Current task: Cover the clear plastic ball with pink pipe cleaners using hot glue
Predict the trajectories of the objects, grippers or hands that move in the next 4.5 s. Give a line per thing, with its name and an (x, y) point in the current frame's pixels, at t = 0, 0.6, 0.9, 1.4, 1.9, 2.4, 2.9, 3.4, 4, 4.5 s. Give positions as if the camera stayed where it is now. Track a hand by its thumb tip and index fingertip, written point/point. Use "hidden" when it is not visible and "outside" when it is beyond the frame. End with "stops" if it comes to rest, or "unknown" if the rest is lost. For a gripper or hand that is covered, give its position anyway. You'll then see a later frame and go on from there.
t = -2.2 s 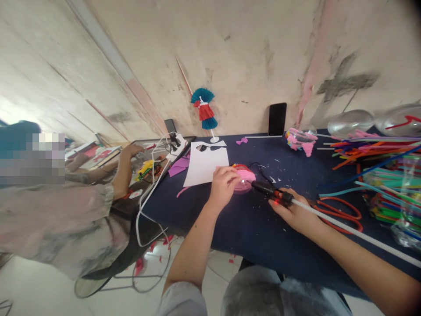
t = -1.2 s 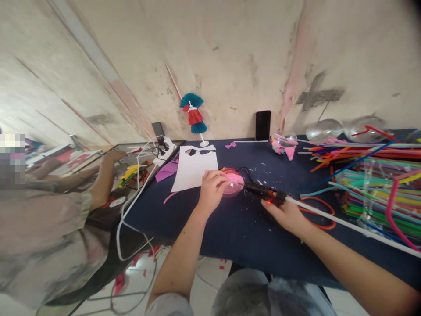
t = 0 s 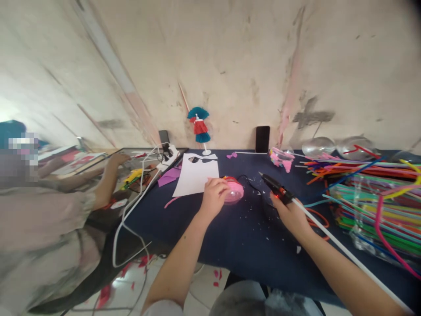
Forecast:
black hot glue gun with glue stick: (278, 189) (280, 180) (278, 179) (275, 180) (271, 182) stops
left hand: (229, 189)/(229, 191) (230, 189)/(230, 191) (230, 188)/(233, 189) (229, 189)/(234, 191) (232, 188)/(236, 192) (231, 188)/(235, 191) (220, 184)/(228, 183) (223, 190)/(229, 184) (223, 189)/(230, 184) (230, 190)/(233, 184)
right hand: (272, 194)/(273, 202) (275, 186)/(279, 189) (280, 185)/(284, 185) (279, 187)/(281, 183) (263, 191)/(256, 188) (245, 197)/(234, 193) (246, 195)/(235, 193) stops

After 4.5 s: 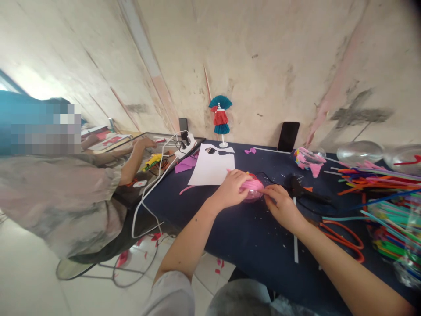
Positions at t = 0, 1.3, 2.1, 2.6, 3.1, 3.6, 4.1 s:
left hand: (248, 188)/(253, 183) (252, 188)/(253, 185) (248, 180)/(253, 180) (255, 189)/(253, 180) (259, 189)/(260, 186) (256, 187)/(256, 188) (249, 186)/(256, 187)

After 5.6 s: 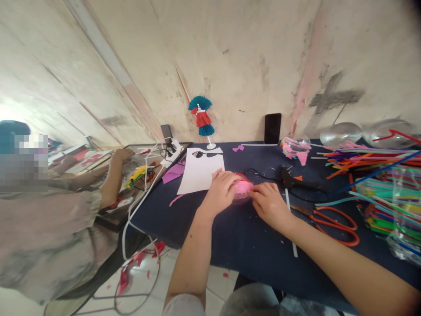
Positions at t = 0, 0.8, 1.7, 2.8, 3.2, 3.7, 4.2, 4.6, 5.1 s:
left hand: (236, 183)/(242, 182) (229, 196)/(243, 183) (230, 191)/(243, 183) (236, 195)/(244, 182) (243, 191)/(246, 182) (243, 190)/(246, 182) (243, 190)/(244, 182) (227, 191)/(231, 182) (240, 204)/(244, 204)
right hand: (253, 197)/(246, 195) (254, 197)/(247, 195) (255, 196)/(247, 194) (254, 196)/(246, 194) (253, 198)/(244, 196) (258, 193)/(251, 192) (258, 193)/(250, 190) (254, 195)/(252, 188) (271, 179)/(268, 185)

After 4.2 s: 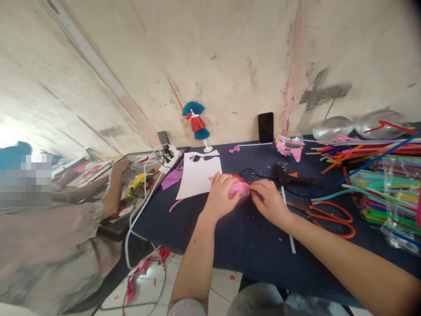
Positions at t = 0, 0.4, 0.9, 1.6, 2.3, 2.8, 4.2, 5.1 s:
black hot glue gun with glue stick: (283, 176) (283, 176) (283, 176) (283, 176) (285, 177) (292, 161) (299, 155) (295, 157)
left hand: (239, 191)/(240, 182) (222, 192)/(226, 184) (236, 205)/(240, 204) (278, 191)/(275, 200) (283, 197)/(281, 201) (287, 189)/(288, 196) (295, 185)/(294, 196) (289, 185)/(285, 192)
right hand: (253, 192)/(246, 190) (251, 195)/(248, 188) (265, 178)/(263, 184) (331, 154)/(325, 154) (298, 182)/(294, 180) (307, 176)/(302, 167) (311, 175)/(311, 164) (306, 175)/(305, 165)

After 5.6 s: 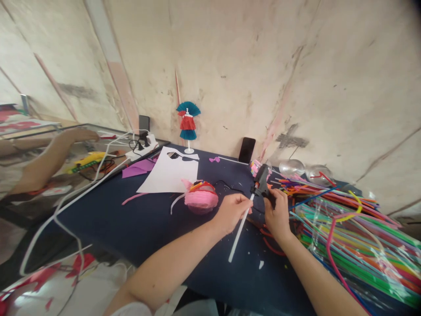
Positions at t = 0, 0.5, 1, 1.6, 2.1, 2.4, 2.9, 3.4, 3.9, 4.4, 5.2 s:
plastic ball decorated with pink pipe cleaners: (201, 197) (201, 197) (201, 197) (203, 195) (202, 196) (204, 196) (228, 188) (226, 182) (215, 168) (222, 174) (231, 182)
black hot glue gun with glue stick: (262, 182) (273, 181) (279, 193) (266, 198) (263, 193) (240, 185) (258, 182) (259, 176) (251, 185) (246, 198) (255, 195)
left hand: (253, 203)/(250, 208) (254, 201)/(256, 207) (193, 207)/(195, 203) (207, 203)/(191, 180) (194, 210)/(182, 191) (200, 210)/(185, 185) (228, 200)/(215, 177) (224, 187)/(221, 176) (205, 172)/(215, 168) (212, 177)/(221, 173) (224, 186)/(229, 178)
right hand: (267, 198)/(268, 191) (273, 196)/(273, 191) (263, 199)/(261, 196) (256, 203)/(253, 199) (253, 197)/(250, 195) (232, 188)/(230, 186) (251, 184)/(248, 183) (251, 179)/(247, 177) (256, 194)/(254, 186) (259, 204)/(250, 193) (245, 193)/(243, 192)

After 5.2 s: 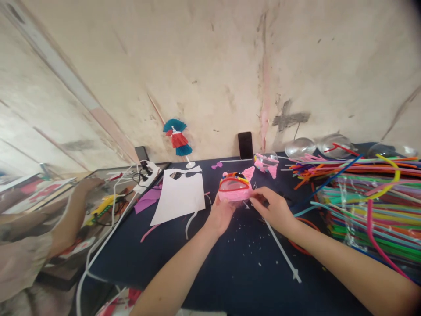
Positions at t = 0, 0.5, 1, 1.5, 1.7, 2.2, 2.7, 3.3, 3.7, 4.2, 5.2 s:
plastic ball decorated with pink pipe cleaners: (235, 189) (238, 192) (235, 191) (237, 192) (238, 193) (238, 192) (238, 190) (235, 188) (235, 187) (238, 192) (245, 191)
left hand: (228, 197)/(232, 184) (238, 204)/(228, 187) (237, 205)/(225, 185) (239, 206)/(227, 185) (240, 208)/(229, 185) (239, 207)/(232, 187) (233, 202)/(238, 187) (227, 196)/(236, 187) (229, 196)/(234, 187) (240, 204)/(231, 190) (233, 201)/(231, 190)
right hand: (252, 199)/(250, 197) (249, 200)/(256, 198) (249, 201)/(255, 196) (247, 202)/(249, 191) (248, 203)/(250, 191) (247, 203)/(250, 190) (254, 194)/(256, 192) (258, 188)/(263, 198) (251, 201)/(253, 204) (241, 209)/(244, 218) (257, 198)/(249, 190)

